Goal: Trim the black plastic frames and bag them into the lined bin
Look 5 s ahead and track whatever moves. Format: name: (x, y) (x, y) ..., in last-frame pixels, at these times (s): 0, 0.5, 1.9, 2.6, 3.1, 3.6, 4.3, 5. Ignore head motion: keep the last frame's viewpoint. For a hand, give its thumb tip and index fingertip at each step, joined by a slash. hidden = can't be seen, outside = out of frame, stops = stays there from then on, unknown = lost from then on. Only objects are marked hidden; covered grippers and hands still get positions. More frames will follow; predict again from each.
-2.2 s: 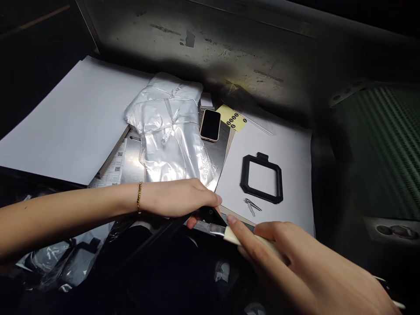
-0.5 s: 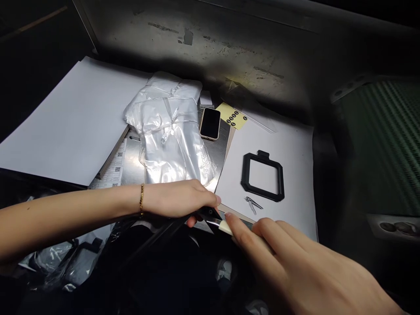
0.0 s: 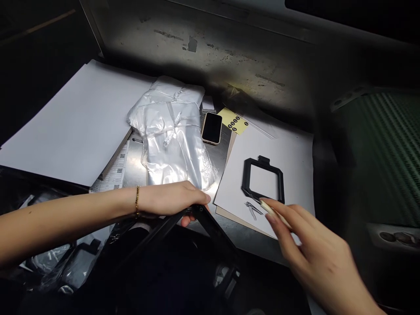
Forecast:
black plastic frame: (180, 258) (175, 259) (155, 249) (90, 233) (157, 201) (123, 242) (148, 274) (72, 301)
cream-handled trimming knife: (277, 218) (231, 215) (223, 213) stops
clear plastic bag: hidden hidden hidden (169, 167) (157, 190) (166, 190) (155, 222) (86, 264)
left hand: (212, 197)/(212, 227) (211, 192)/(202, 218) (122, 239)/(144, 230) (87, 213)/(85, 226) (136, 187)/(133, 194) (78, 219)/(103, 204) (127, 241)/(126, 258) (42, 285)/(58, 292)
right hand: (263, 221)/(254, 205) (221, 215)/(213, 210) (183, 247)/(185, 245) (164, 164)/(167, 165) (150, 176)/(152, 184) (177, 164)/(179, 176) (182, 222)/(185, 223) (110, 279)/(128, 275)

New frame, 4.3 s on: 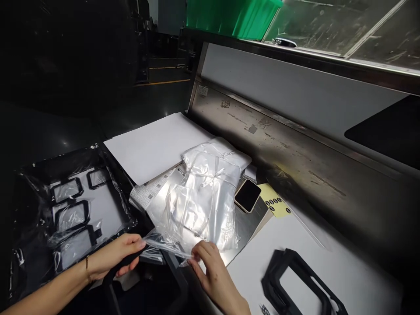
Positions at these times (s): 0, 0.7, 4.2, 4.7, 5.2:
black plastic frame: (148, 280) (88, 257) hidden hidden hidden
clear plastic bag: (172, 241) (109, 236) hidden hidden hidden
left hand: (148, 239)/(139, 253) (85, 229)/(84, 243) unknown
right hand: (193, 257)/(194, 260) (117, 262)/(124, 272) (142, 253)/(144, 258) outside outside/(301, 310)

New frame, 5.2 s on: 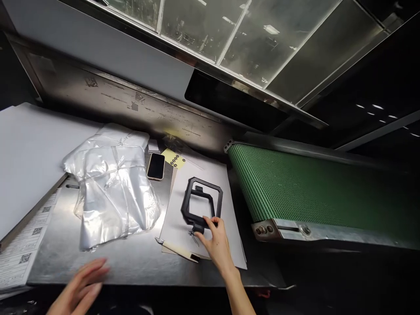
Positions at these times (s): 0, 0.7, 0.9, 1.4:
black plastic frame: (202, 203) (179, 238) (181, 240) (158, 257)
left hand: (115, 269)/(115, 252) (148, 252)/(144, 246) (146, 257)/(143, 253) (149, 286)/(145, 252)
right hand: (197, 231)/(201, 218) (200, 251)/(190, 240) (203, 254)/(191, 244) (148, 306)/(149, 298)

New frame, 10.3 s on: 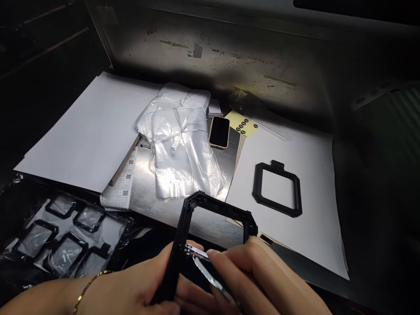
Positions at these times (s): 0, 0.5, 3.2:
black plastic frame: (207, 255) (193, 218) (207, 271)
left hand: (193, 308)/(217, 276) (175, 259)/(179, 234) outside/(210, 244)

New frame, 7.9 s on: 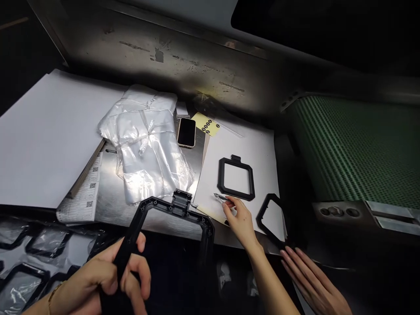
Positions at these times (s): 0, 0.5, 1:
black plastic frame: (164, 258) (163, 252) (147, 250)
left hand: (114, 294)/(142, 256) (136, 234)/(160, 217) (145, 194)/(141, 208)
right hand: (224, 201)/(225, 197) (204, 216)/(195, 208) (206, 217)/(207, 207)

